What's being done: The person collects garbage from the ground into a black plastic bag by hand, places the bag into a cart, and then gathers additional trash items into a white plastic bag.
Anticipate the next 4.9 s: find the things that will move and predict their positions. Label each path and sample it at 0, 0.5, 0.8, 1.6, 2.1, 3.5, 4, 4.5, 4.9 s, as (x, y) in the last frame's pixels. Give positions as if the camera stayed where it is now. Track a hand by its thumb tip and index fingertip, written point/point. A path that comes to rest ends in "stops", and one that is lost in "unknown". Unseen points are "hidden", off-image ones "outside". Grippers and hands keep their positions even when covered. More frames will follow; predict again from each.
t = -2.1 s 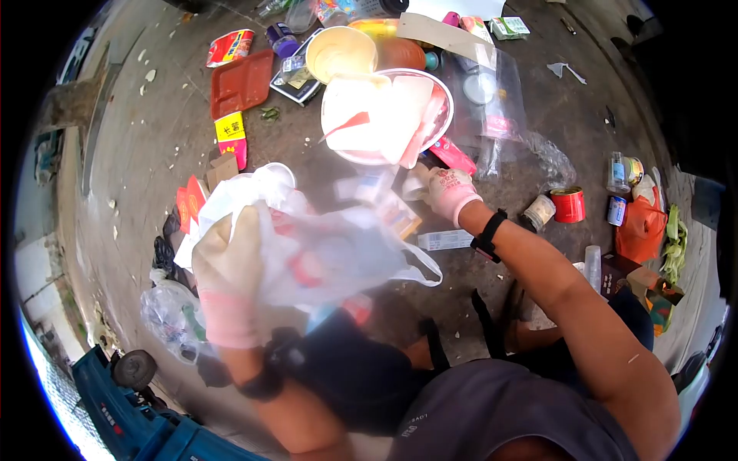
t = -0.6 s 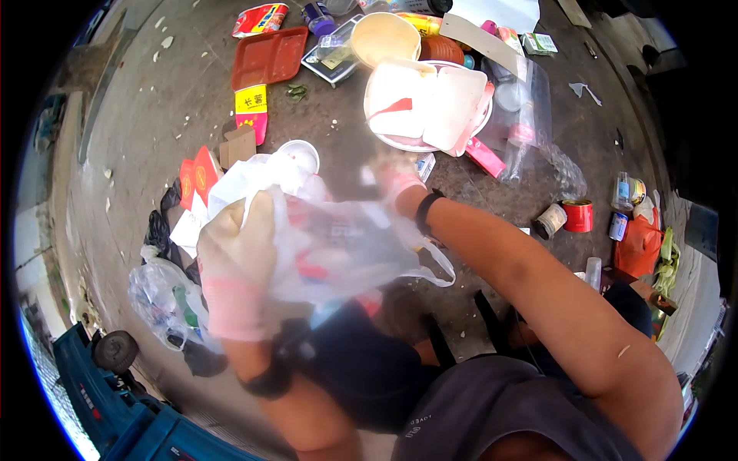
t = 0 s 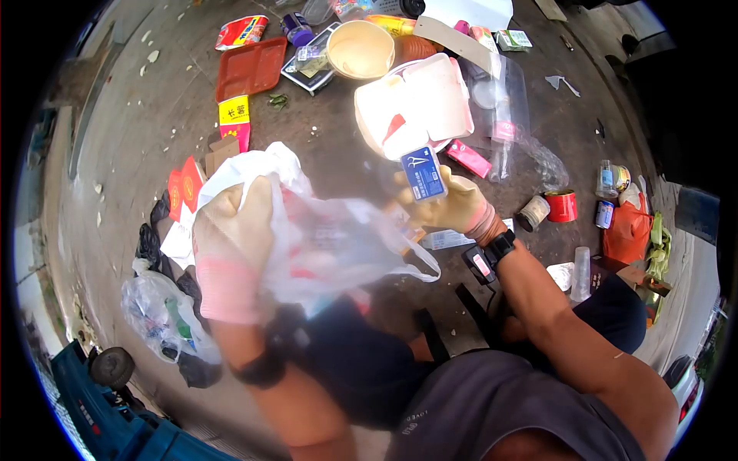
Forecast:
white plastic bag with red print: (317, 236) (324, 230) (324, 225) (336, 226) (342, 231) (336, 221) (340, 216) (325, 218) (312, 220)
small clear box with blue label: (421, 175) (412, 197) (400, 206) (404, 200) (398, 200) hidden hidden hidden hidden
round pink plastic basin: (420, 113) (420, 113) (420, 113) (420, 113) (420, 113) (420, 113) (391, 117) (351, 152) (340, 156)
white foam clamshell container: (413, 106) (413, 106) (413, 106) (413, 106) (413, 106) (413, 106) (351, 123) (319, 141) (309, 140)
left hand: (261, 182)/(263, 198) (277, 171)/(270, 187) (283, 160)/(273, 194) (298, 151)/(284, 184) (299, 149)/(284, 181) (290, 152)/(276, 182) (285, 148)/(281, 186) (267, 163)/(265, 192) (254, 170)/(251, 201)
right hand: (445, 169)/(399, 174) (429, 204)/(385, 198) (427, 191)/(378, 201) (425, 193)/(389, 192) (402, 220)/(400, 177) (402, 215)/(403, 211) (420, 122)/(420, 124) (399, 177)/(399, 180) (370, 182)/(365, 180)

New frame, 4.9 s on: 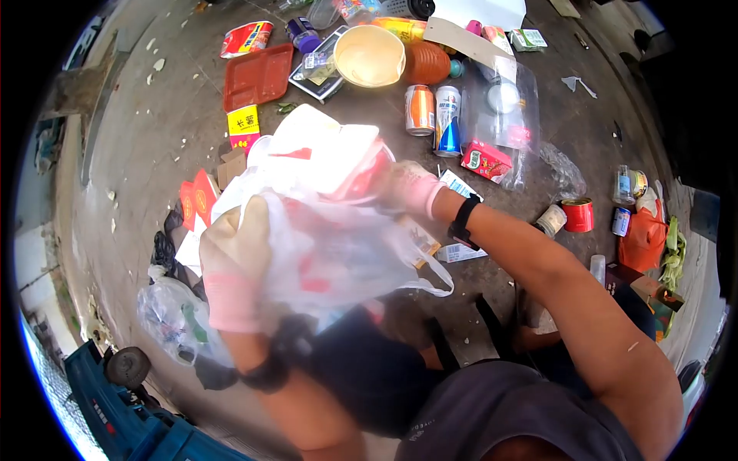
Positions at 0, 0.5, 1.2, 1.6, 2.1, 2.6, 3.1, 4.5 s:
white plastic bag with red print: (323, 248) (301, 257) (299, 263) (295, 262) (257, 257) (293, 260) (342, 253) (409, 206)
round pink plastic basin: (352, 171) (355, 107) (311, 262) (307, 268) (285, 273) (293, 252) (300, 237) (419, 202)
white foam clamshell container: (321, 152) (286, 142) (301, 129) (301, 129) (301, 129) (301, 129) (301, 129) hidden
orange drink can: (420, 109) (420, 109) (420, 109) (420, 109) (422, 109) (263, 241) hidden hidden
tall blue and silver can: (447, 120) (447, 120) (447, 120) (448, 111) (449, 104) hidden hidden hidden
clear plastic sheet: (502, 109) (502, 109) (502, 109) (502, 109) (502, 109) (502, 109) (502, 109) (545, 102)
left hand: (261, 200)/(261, 229) (233, 206)/(244, 235) (226, 203)/(249, 231) (200, 215)/(217, 231) (190, 217)/(213, 239) (206, 212)/(229, 224) (252, 242)/(210, 186) (252, 143)/(281, 141)
right hand: (383, 195)/(378, 193) (458, 123)/(429, 113) (334, 250)/(332, 235) (410, 117)/(439, 83) (429, 129)/(449, 104) (272, 271)/(255, 220) (301, 297)/(294, 252) (575, 125)/(576, 112)

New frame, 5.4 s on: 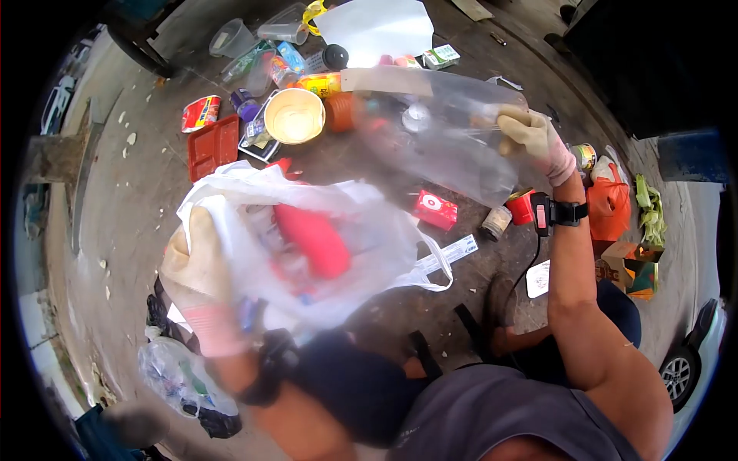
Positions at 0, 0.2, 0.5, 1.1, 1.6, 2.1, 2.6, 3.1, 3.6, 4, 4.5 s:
white plastic bag with red print: (306, 242) (302, 246) (299, 252) (269, 278) (270, 273) (265, 260) (273, 264) (264, 259) (289, 253) (296, 248) (297, 251)
round pink plastic basin: (314, 239) (311, 241) (307, 247) (289, 251) (279, 250) (287, 251) (294, 252) (286, 244) (314, 242) stops
clear plastic sheet: (436, 129) (443, 113) (459, 105) (316, 225) (295, 254) (275, 262) hidden hidden hidden hidden hidden
clear bottle with red label: (455, 155) (455, 155) (455, 155) (455, 155) (455, 155) (455, 155) (367, 167) (344, 270) hidden hidden hidden
left hand: (199, 207)/(213, 222) (198, 206)/(213, 218) (196, 219)/(205, 225) (190, 233)/(204, 230) (194, 220)/(218, 214) (184, 261)/(167, 231) (192, 267)/(161, 236) (190, 259)/(168, 226) (178, 258)/(157, 226) (192, 249)/(163, 215) (194, 233)/(186, 205)
right hand: (502, 122)/(487, 113) (509, 122)/(488, 102) (501, 148)/(474, 124) (388, 213)/(366, 205) (319, 263)/(308, 246) (310, 260)/(309, 243) (359, 190)/(388, 165) (371, 275)/(356, 259) (421, 165)/(417, 166) (518, 191)/(529, 184) (510, 191)/(510, 193)

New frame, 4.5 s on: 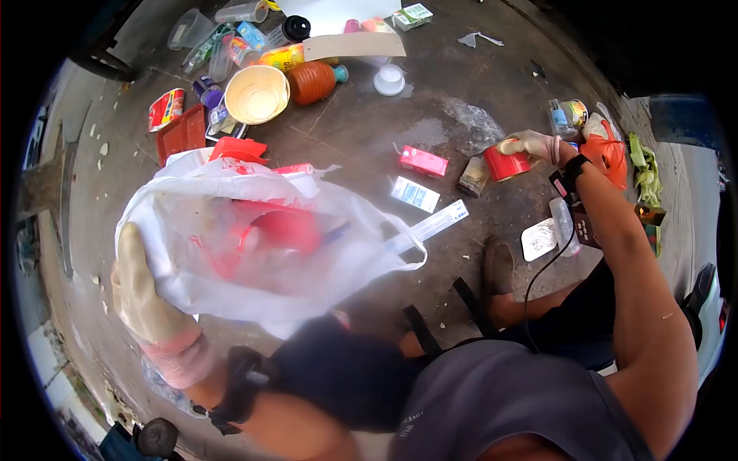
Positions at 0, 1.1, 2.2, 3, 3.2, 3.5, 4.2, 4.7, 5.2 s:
white plastic bag with red print: (259, 242) (253, 240) (245, 233) (276, 199) (298, 169) (311, 167) (294, 182) (294, 185) (340, 164)
round pink plastic basin: (283, 228) (275, 231) (265, 218) (312, 146) (319, 133) (324, 125) (302, 137) (340, 128) (364, 123)
clear bottle with red label: hidden (217, 229) (211, 242) (291, 211) (309, 192) (317, 187) (272, 221) hidden hidden
red tin can: (507, 161) (287, 263) (294, 232) (360, 172) (367, 158) (378, 169) (373, 186) (392, 187) (390, 164)
jar with beige label and dark lid: (474, 176) (451, 173) hidden (490, 212) (490, 212) (497, 163) (501, 218) (262, 202) (302, 169)
left hand: (148, 242)/(139, 214) (129, 239)/(138, 215) (138, 246)/(128, 226) (123, 247)/(138, 232) (149, 223)/(166, 213) (151, 212)/(167, 199) (158, 209)/(179, 198) (155, 197)/(178, 185) (192, 233)/(148, 191)
right hand: (498, 150)/(498, 152) (458, 185)/(446, 154) (388, 219)/(388, 207) (469, 29)/(424, 39) (470, 88)/(436, 86) (495, 173)/(493, 141) (493, 210)/(455, 201) (308, 155)/(315, 150) (568, 172)/(570, 179)

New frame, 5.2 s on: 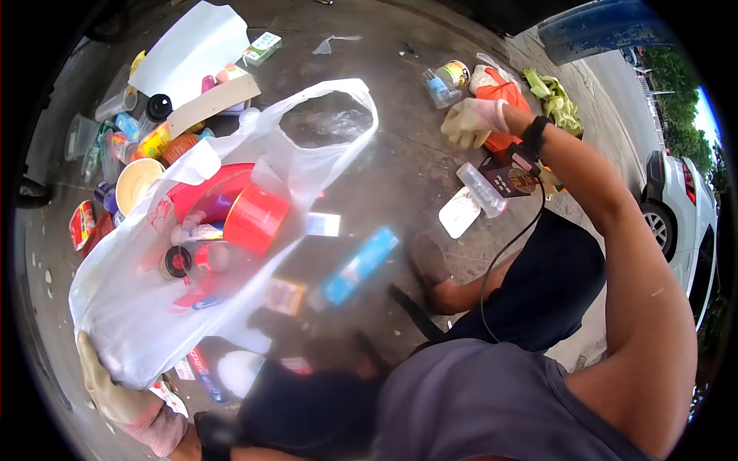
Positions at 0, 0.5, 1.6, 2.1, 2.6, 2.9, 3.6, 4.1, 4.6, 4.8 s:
white plastic bag with red print: (208, 242) (206, 239) (189, 253) (202, 239) (207, 229) (193, 233) (208, 234) (215, 221) (201, 213) (187, 240)
round pink plastic basin: (213, 194) (209, 191) (198, 212) hidden hidden hidden hidden hidden hidden hidden
red tin can: (256, 218) (258, 220) (256, 236) (264, 237) (264, 210) (266, 217) (272, 226) (259, 199) (278, 204) (272, 212)
tall clear plastic cup: (481, 189) (467, 193) (165, 265) (180, 230) hidden hidden hidden hidden hidden hidden
small blue can: (461, 119) (461, 119) hidden (463, 117) (452, 116) (358, 43) hidden hidden hidden hidden
clear jar with light blue label: (439, 88) (439, 88) (439, 88) (439, 88) (439, 88) (439, 88) (439, 88) (418, 98) (317, 36) (133, 210)
left hand: (122, 350)/(78, 330) (108, 345)/(83, 323) (94, 345)/(96, 330) (92, 333)/(97, 320) (118, 320)/(91, 298) (93, 305)/(91, 296) (85, 338)/(80, 316) (86, 307)/(83, 291) (89, 326)/(77, 309) (78, 339)/(71, 313)
right hand: (453, 138)/(460, 144) (438, 179)/(443, 157) (338, 56)/(306, 38) (458, 113)/(468, 108) (441, 124)/(450, 121) (372, 82)/(351, 23) (455, 67)/(467, 68) (429, 108)/(439, 94) (348, 54)/(324, 26) (178, 164)/(107, 131)

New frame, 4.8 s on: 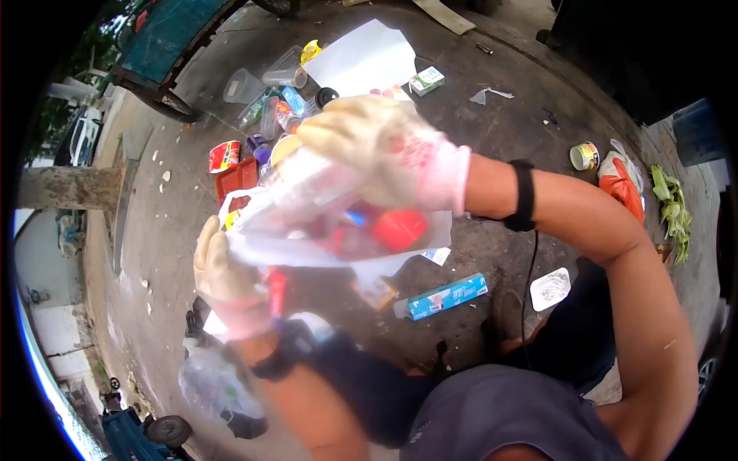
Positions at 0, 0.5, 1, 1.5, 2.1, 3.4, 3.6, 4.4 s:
white plastic bag with red print: (334, 219) (302, 225) (274, 275) (260, 270) (225, 288) (226, 278) (225, 263) (211, 273)
round pink plastic basin: hidden (340, 208) (300, 264) (284, 260) (240, 286) (264, 247) (246, 237) (230, 259)
red tin can: (400, 228) (365, 219) (308, 294) (285, 287) (250, 303) (274, 286) (258, 253) (244, 286)
clear jar with light blue label: (306, 184) (282, 218) (242, 267) (230, 264) (215, 276) hidden hidden hidden
small white plastic cup: (406, 146) (406, 146) (406, 146) (401, 147) (390, 185) (216, 278) (212, 271) (204, 271)
left hand: (218, 237)/(217, 219) (191, 262)/(190, 248) (167, 291)/(153, 279) (168, 278)/(158, 269) (171, 285)/(159, 277) (164, 315)/(151, 322) (169, 311)/(152, 319) (159, 311)/(157, 313)
right hand: (353, 176)/(312, 138) (422, 166)/(415, 135) (418, 201)/(419, 189) (395, 156)/(395, 135) (370, 179)/(377, 164) (269, 205)/(279, 201) (256, 181)/(257, 174) (227, 216)/(240, 205)

